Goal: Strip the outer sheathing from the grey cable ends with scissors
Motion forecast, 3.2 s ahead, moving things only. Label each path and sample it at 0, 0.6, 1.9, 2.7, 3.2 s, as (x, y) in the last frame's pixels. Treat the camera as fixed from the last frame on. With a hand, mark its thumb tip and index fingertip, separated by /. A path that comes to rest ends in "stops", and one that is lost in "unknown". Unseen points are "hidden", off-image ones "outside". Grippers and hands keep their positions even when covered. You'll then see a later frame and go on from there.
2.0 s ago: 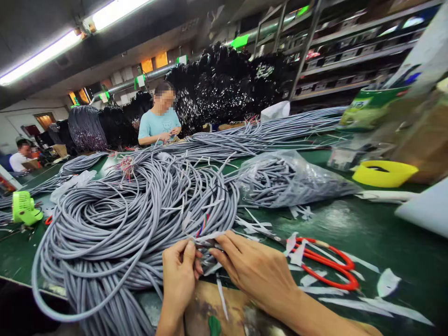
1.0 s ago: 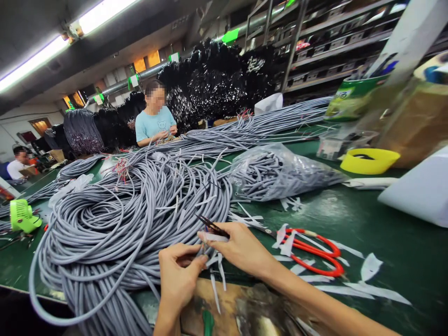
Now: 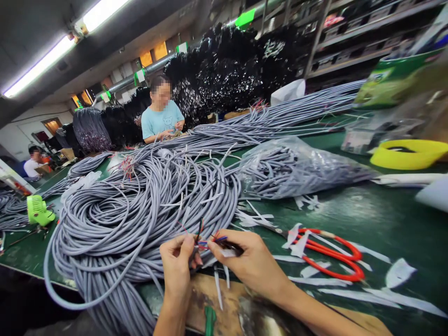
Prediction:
red-handled scissors: (316, 250) (316, 250) (256, 252) (231, 257) (234, 265)
small black snips: (227, 245) (234, 230) (231, 264) hidden hidden
left hand: (195, 234)/(203, 243) (198, 240)/(193, 246) (195, 242)/(199, 260) (201, 247)/(204, 272) (205, 249)/(206, 270)
right hand: (210, 242)/(211, 253) (212, 235)/(222, 247) (230, 240)/(244, 246) (221, 252)/(215, 248) (220, 250)/(231, 261)

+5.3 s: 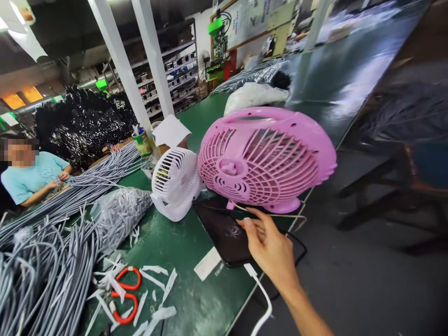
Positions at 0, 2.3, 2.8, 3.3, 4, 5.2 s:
right hand: (244, 218)/(242, 209) outside outside outside outside outside

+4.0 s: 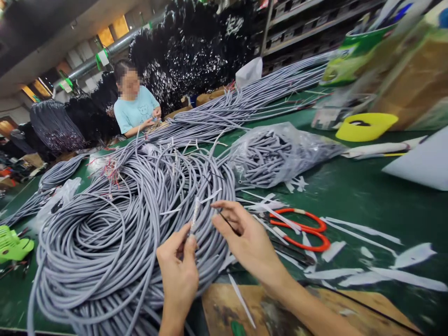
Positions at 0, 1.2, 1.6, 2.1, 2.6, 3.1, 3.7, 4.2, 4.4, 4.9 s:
grey cable with braided end: (192, 229) (194, 232) (198, 233) (202, 235) (200, 238) (188, 227) (194, 233) (187, 228) (190, 229) (195, 234)
thin dark metal pick: (228, 222) hidden hidden (229, 247) hidden hidden (221, 245) (220, 245) (223, 247) (224, 247)
left hand: (192, 236)/(195, 225) (194, 238)/(197, 233) (196, 240)/(199, 234) (197, 242)/(204, 235) (197, 243)/(204, 239) (186, 232)/(193, 231) (192, 237)/(199, 235) (186, 230)/(194, 229) (187, 231)/(195, 232) (194, 234)/(201, 231)
right hand: (210, 215)/(207, 218) (212, 234)/(207, 242) (214, 233)/(210, 241) (212, 233)/(208, 246) (212, 241)/(206, 249) (211, 270)/(208, 287) (205, 229)/(201, 243) (212, 238)/(205, 249) (209, 232)/(202, 243) (209, 259)/(202, 270)

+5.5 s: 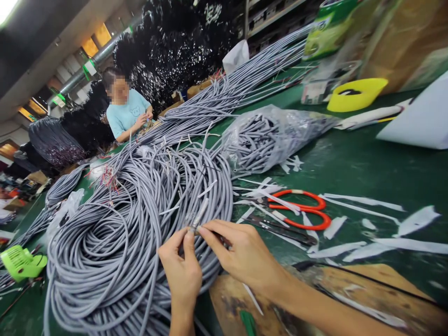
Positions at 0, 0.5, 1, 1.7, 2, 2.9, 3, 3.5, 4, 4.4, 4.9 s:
grey cable with braided end: (193, 228) (188, 224) (195, 229) (197, 231) (185, 221) (195, 233) (195, 223) (191, 231) (193, 232) (195, 237) (193, 237)
thin dark metal pick: (221, 240) hidden hidden (224, 232) (225, 241) (226, 270) (226, 269) (224, 261) (223, 254) (222, 249) (218, 252)
left hand: (189, 231)/(197, 231) (188, 228)/(192, 226) (193, 234)/(196, 231) (194, 239)/(201, 235) (183, 228)/(191, 225) (191, 235)/(199, 230) (189, 232)/(198, 228) (187, 233)/(198, 236) (190, 235)/(202, 238) (186, 236)/(197, 238) (188, 234)/(199, 241)
right hand: (201, 225)/(199, 237) (209, 231)/(207, 240) (209, 228)/(206, 234) (206, 227)/(206, 243) (207, 252)/(201, 263) (205, 266)/(205, 276) (206, 290)/(206, 298) (205, 225)/(204, 229) (206, 226)/(204, 233) (203, 237)/(198, 245) (201, 242)/(199, 255)

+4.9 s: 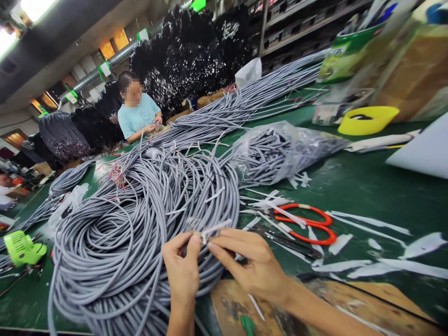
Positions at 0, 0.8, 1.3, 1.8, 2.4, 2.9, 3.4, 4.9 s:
grey cable with braided end: (202, 235) (199, 232) (193, 239) (199, 233) (188, 234) (198, 234) (185, 221) (206, 235)
thin dark metal pick: (227, 250) (233, 243) (220, 262) (231, 251) (236, 270) (228, 231) (258, 201) hidden
left hand: (197, 231)/(207, 240) (198, 231)/(203, 239) (190, 234)/(196, 241) (201, 232)/(207, 243) (186, 227)/(192, 238) (192, 221)/(206, 241) (194, 229)/(201, 235) (207, 237)/(210, 241)
right hand: (212, 239)/(208, 252) (207, 233)/(205, 248) (204, 247)/(199, 260) (213, 242)/(213, 258) (212, 268)/(217, 285) (208, 226)/(204, 233) (261, 191)/(249, 200) (219, 234)/(219, 242)

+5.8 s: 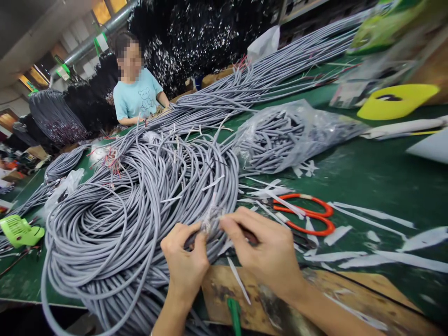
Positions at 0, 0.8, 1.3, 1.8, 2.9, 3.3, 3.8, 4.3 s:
grey cable with braided end: (204, 228) (192, 232) (195, 227) (196, 223) (192, 224) (181, 225) (196, 226) (202, 232)
thin dark metal pick: (245, 233) (217, 237) (220, 220) (220, 213) (219, 230) (241, 217) hidden hidden
left hand: (201, 230)/(210, 228) (189, 232)/(176, 242) (197, 228)/(179, 238) (196, 225)/(195, 223) (190, 234)/(190, 223) (181, 230)/(175, 228) (195, 233)/(196, 225) (195, 233)/(206, 233)
right hand: (226, 216)/(223, 234) (197, 267)/(179, 225) (189, 228)/(201, 228) (206, 217)/(204, 218) (210, 220)/(195, 224) (227, 213)/(224, 209) (214, 223)/(207, 226) (217, 225)/(213, 232)

